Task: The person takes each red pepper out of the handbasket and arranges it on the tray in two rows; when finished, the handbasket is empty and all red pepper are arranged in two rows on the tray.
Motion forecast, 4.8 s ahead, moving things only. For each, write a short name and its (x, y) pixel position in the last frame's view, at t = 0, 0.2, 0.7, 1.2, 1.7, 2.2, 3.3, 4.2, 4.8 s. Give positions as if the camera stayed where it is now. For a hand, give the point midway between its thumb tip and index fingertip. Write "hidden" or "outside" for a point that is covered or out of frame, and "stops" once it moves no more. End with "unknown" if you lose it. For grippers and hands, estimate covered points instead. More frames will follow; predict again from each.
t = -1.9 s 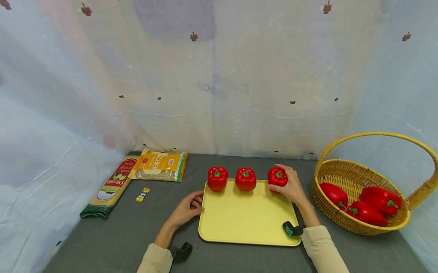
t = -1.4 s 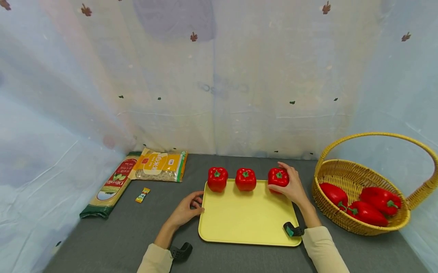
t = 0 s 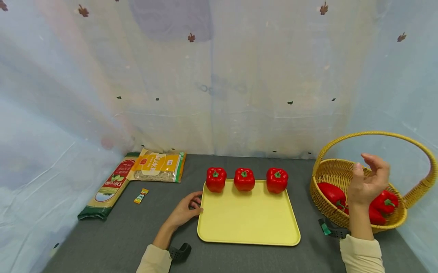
red bell pepper: (383, 200) (383, 200) (383, 200) (383, 200) (383, 200) (383, 200) (365, 189) (361, 163) (334, 163)
right hand: (361, 160) (373, 155) (383, 155) (384, 160) (379, 165) (371, 171) (364, 184) (362, 158) (334, 159)

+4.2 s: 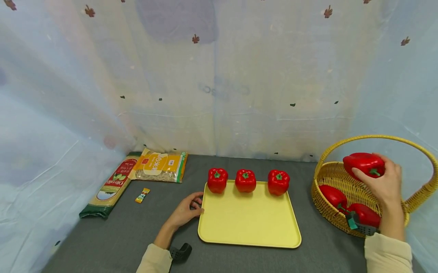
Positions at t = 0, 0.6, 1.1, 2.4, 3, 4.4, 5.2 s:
red bell pepper: (364, 165) (336, 164) (293, 168) (223, 192) (219, 199) (214, 199) (214, 200)
right hand: (365, 161) (336, 162) (289, 166) (216, 192) (212, 198) (213, 200) (222, 193)

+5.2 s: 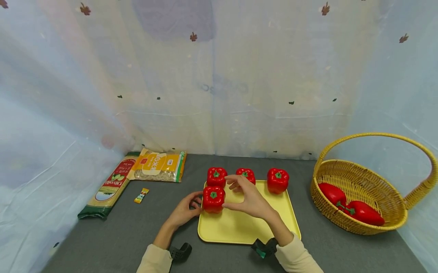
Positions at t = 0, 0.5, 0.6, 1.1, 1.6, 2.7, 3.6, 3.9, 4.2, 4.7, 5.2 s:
red bell pepper: (333, 194) (333, 194) (333, 194) (333, 194) (333, 194) (333, 194) (332, 193) (331, 192) (331, 189) (335, 178) (338, 172)
right hand: (222, 193) (253, 178) (263, 177) (301, 176) (322, 175) (325, 178) (324, 189) (325, 189) (328, 183) (332, 172) (338, 168)

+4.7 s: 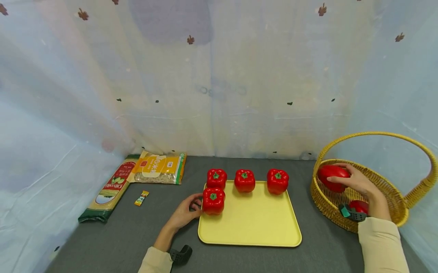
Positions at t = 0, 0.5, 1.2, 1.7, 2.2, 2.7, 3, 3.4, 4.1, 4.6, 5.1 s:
red bell pepper: (334, 178) (337, 171) (335, 169) (300, 174) (263, 191) (252, 200) (251, 202) (251, 202) (247, 202) stops
right hand: (332, 172) (337, 167) (334, 166) (297, 172) (257, 190) (245, 198) (243, 201) (249, 202) (247, 202) (247, 202) (253, 197)

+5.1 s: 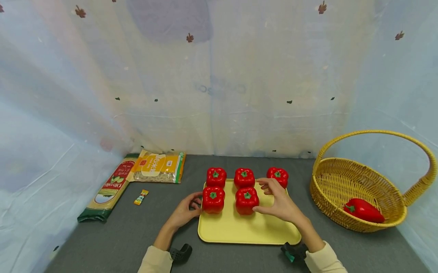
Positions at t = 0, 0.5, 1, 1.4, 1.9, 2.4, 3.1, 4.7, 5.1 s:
red bell pepper: (364, 210) (364, 210) (364, 210) (364, 210) (364, 210) (364, 210) (360, 210) (346, 190) (340, 185)
right hand: (253, 195) (289, 181) (316, 185) (339, 185) (347, 179) (349, 182) (348, 193) (346, 183) (339, 179)

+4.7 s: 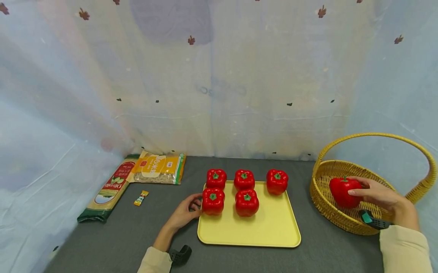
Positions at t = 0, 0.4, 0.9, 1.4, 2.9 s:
red bell pepper: (346, 192) (340, 187) (319, 187) (297, 194) hidden
right hand: (345, 185) (339, 181) (318, 184) (294, 192) unknown

